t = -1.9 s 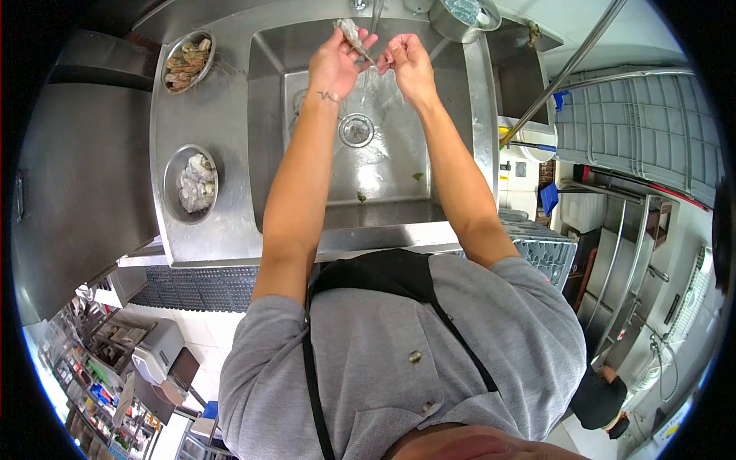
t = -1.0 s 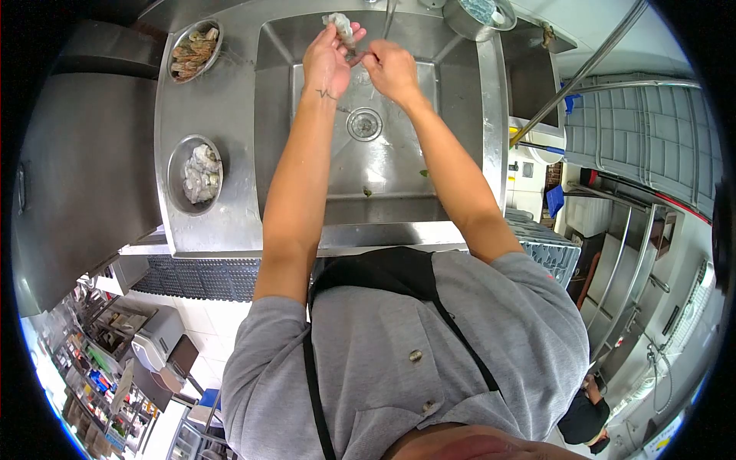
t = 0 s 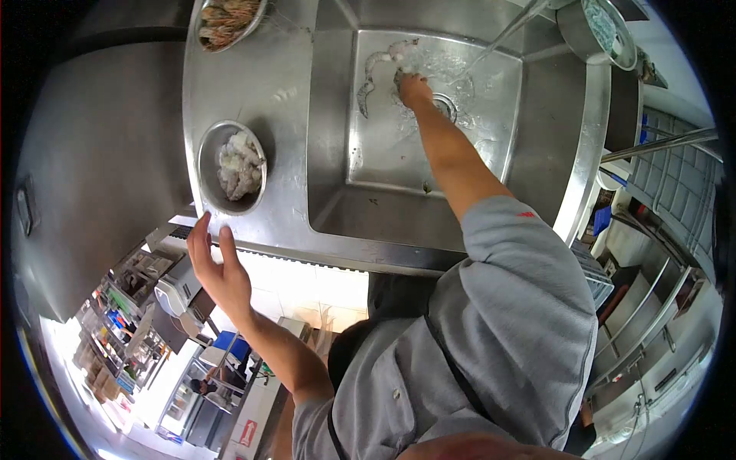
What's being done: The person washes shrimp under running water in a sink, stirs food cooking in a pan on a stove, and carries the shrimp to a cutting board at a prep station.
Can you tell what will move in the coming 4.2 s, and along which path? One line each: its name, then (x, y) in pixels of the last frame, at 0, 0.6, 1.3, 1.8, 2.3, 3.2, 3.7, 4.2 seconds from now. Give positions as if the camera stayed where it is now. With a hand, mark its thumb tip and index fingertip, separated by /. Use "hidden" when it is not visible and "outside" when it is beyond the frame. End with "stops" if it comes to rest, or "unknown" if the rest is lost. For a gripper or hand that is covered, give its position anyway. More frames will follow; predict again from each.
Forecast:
peeled raw shrimp: (400, 78) (493, 71) (616, 160) (671, 262) (626, 236) (203, 164) hidden hidden
peeled raw shrimp: (363, 97) (363, 97) (363, 97) (363, 97) (363, 97) (363, 97) (366, 95) (467, 63)
left hand: (223, 228)/(209, 216) (418, 83)/(422, 81) (485, 41)/(503, 46) (491, 34)/(501, 41) (465, 24)/(489, 28) (210, 163)/(205, 157) (256, 237)/(242, 221) (410, 100)/(409, 93)
right hand: (401, 85)/(406, 81) (463, 53)/(457, 63) (507, 85)/(510, 73) (518, 63)/(517, 50) (537, 54)/(532, 49) (447, 58)/(444, 53) (363, 106)/(361, 94) (462, 52)/(479, 48)

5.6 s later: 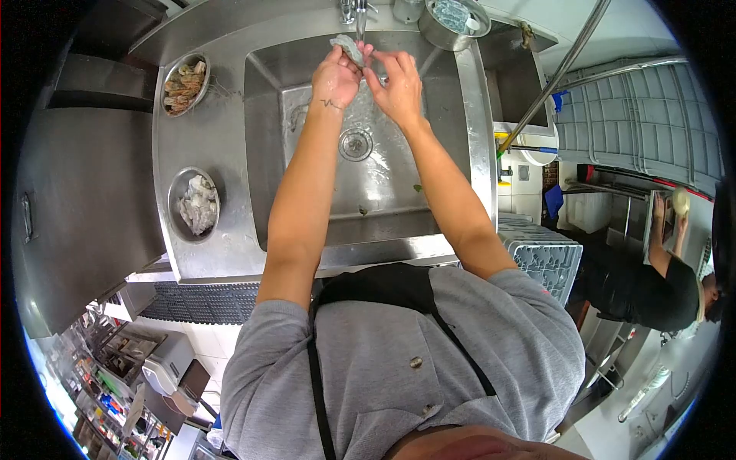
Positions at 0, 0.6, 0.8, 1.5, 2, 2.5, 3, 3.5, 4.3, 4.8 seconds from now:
peeled raw shrimp: (347, 47) (334, 47) (339, 43) (350, 42) (351, 42) (348, 45) (330, 50) (261, 96) (188, 228) (188, 228)
peeled raw shrimp: hidden hidden hidden hidden hidden hidden hidden hidden (310, 102) (353, 103)
left hand: (334, 47)/(353, 43) (318, 46)/(335, 38) (326, 44)/(343, 38) (335, 40)/(354, 34) (336, 42)/(352, 36) (333, 44)/(347, 36) (315, 45)/(331, 40) (238, 83)/(277, 73) (179, 232)/(170, 227) (293, 148)/(291, 143)
right hand: (369, 71)/(371, 57) (358, 65)/(361, 62) (353, 59)/(355, 52) (368, 54)/(373, 50) (367, 53)/(371, 49) (372, 46)/(370, 47) (380, 58)/(380, 60) (352, 83)/(347, 80) (313, 105)/(306, 99) (349, 105)/(359, 99)

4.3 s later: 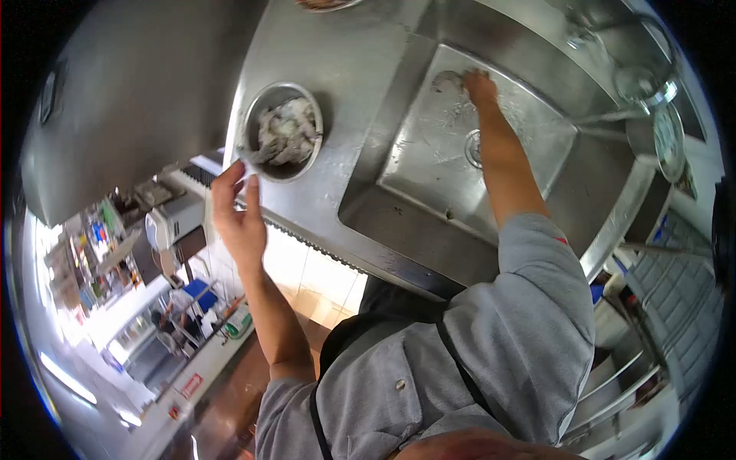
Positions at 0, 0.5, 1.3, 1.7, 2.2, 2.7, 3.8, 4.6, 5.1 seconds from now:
peeled raw shrimp: (469, 80) (516, 116) (570, 129) (581, 129) (593, 119) (584, 110) (593, 133) (598, 108) (592, 105)
left hand: (252, 178)/(242, 165) (452, 160)/(451, 148) (566, 123)/(566, 114) (574, 127)/(569, 108) (588, 129)/(584, 104) (582, 107)/(573, 82) (587, 127)/(598, 102) (595, 106)/(592, 80) (580, 85)/(570, 60)
right hand: (468, 82)/(464, 71) (508, 114)/(520, 114) (560, 145)/(577, 150) (576, 153)/(596, 133) (597, 137)/(605, 129) (603, 146)/(609, 139) (610, 139)/(613, 131) (589, 138)/(599, 136) (603, 141)/(598, 139)

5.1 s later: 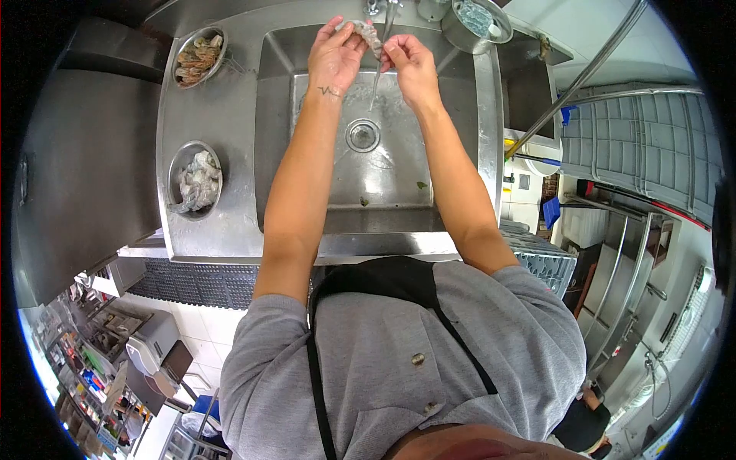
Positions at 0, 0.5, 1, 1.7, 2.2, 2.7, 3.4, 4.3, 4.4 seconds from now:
peeled raw shrimp: (365, 31) (306, 56) hidden hidden hidden hidden hidden hidden hidden
peeled raw shrimp: (306, 98) (306, 98) (306, 98) (358, 96) (370, 52) (389, 49) (392, 32) (377, 26) (377, 26)
left hand: (348, 26)/(339, 18) (306, 53)/(286, 45) (181, 189)/(157, 185) (293, 146)/(290, 139) (361, 43)/(373, 49) (376, 39)/(384, 41) (377, 26)/(384, 24) (364, 28)/(369, 24) (368, 29)/(371, 26)
right hand: (386, 43)/(384, 46) (374, 57)/(374, 52) (326, 93)/(323, 88) (362, 97)/(364, 90) (380, 55)/(365, 43) (398, 44)/(385, 30) (406, 42)/(404, 30) (390, 41)/(391, 37) (388, 33)/(388, 28)

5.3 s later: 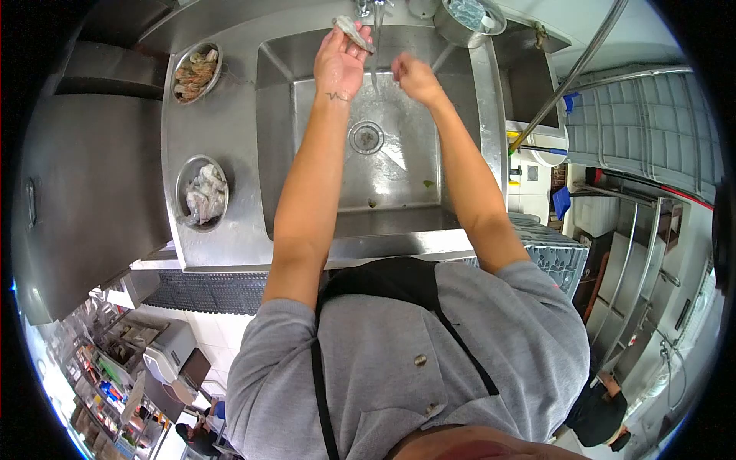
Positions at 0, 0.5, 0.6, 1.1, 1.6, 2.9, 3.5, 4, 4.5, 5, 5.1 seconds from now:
peeled raw shrimp: (351, 31) (197, 162) hidden hidden hidden hidden hidden hidden hidden hidden hidden
steel bowl of peeled shrimp: (202, 193) (202, 193) (202, 193) (207, 195) (303, 124) (181, 266) (171, 370) (173, 385) (138, 384) (126, 382) (127, 383)
left hand: (336, 28)/(345, 24) (195, 168)/(190, 165) (175, 216)/(169, 217) (212, 220)/(210, 222) (321, 158)/(309, 156) (195, 330)/(186, 323) (182, 378)/(180, 376) (181, 389)/(182, 388) (144, 387)/(145, 386) (128, 381)/(127, 378) (128, 382)/(128, 380)
right hand: (394, 71)/(397, 68) (369, 20)/(377, 17) (374, 8)/(381, 4) (363, 20)/(362, 19) (299, 124)/(296, 104) (193, 257)/(188, 245) (175, 371)/(168, 366) (163, 329)/(163, 326) (124, 352)/(124, 348) (88, 333)/(88, 330) (83, 316)/(83, 313)

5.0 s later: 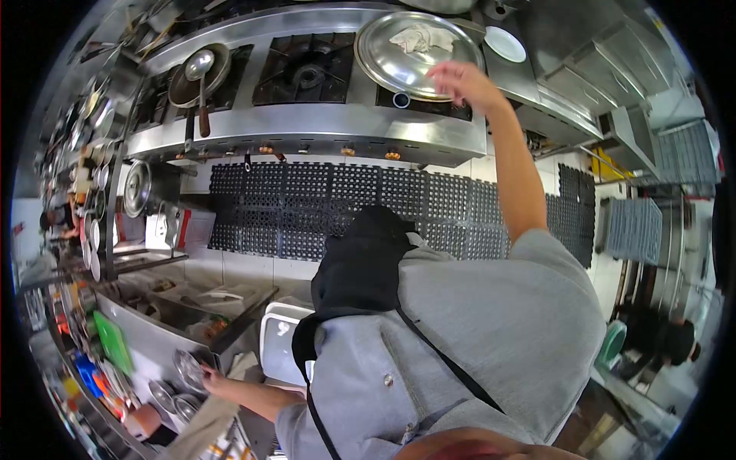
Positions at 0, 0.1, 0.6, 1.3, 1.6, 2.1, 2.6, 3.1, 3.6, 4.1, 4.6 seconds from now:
large steel pan lid: (416, 55) (416, 55) (418, 56) (461, 41) (452, 33) (428, 37) (414, 56) (407, 58) (409, 76) stops
crumpled white cloth: (421, 39) (421, 39) (413, 39) (466, 12) (459, 10) (434, 16) (413, 42) (409, 41) (413, 40) stops
brass stove knob: (392, 155) (392, 155) (392, 155) (392, 155) (392, 155) (392, 155) (392, 155) (392, 155) (392, 155) (350, 147) hidden
left hand: (200, 367)/(195, 359) (200, 370)/(196, 365) (228, 352)/(228, 352) (222, 300)/(220, 302) (236, 302)/(235, 303) (261, 296)/(260, 297) (265, 316)/(266, 315) (276, 324)/(277, 324) (319, 342)/(322, 341) (397, 381)/(399, 381) (392, 375)/(394, 374)
right hand: (437, 81)/(429, 80) (443, 53)/(438, 53) (434, 37)/(420, 32) (473, 15)/(470, 10) (474, 15)/(459, 6) (450, 19)/(434, 10) (431, 38)/(419, 35) (423, 34)/(414, 25) (333, 92)/(333, 83) (344, 155)/(357, 159) (343, 144)/(346, 155)

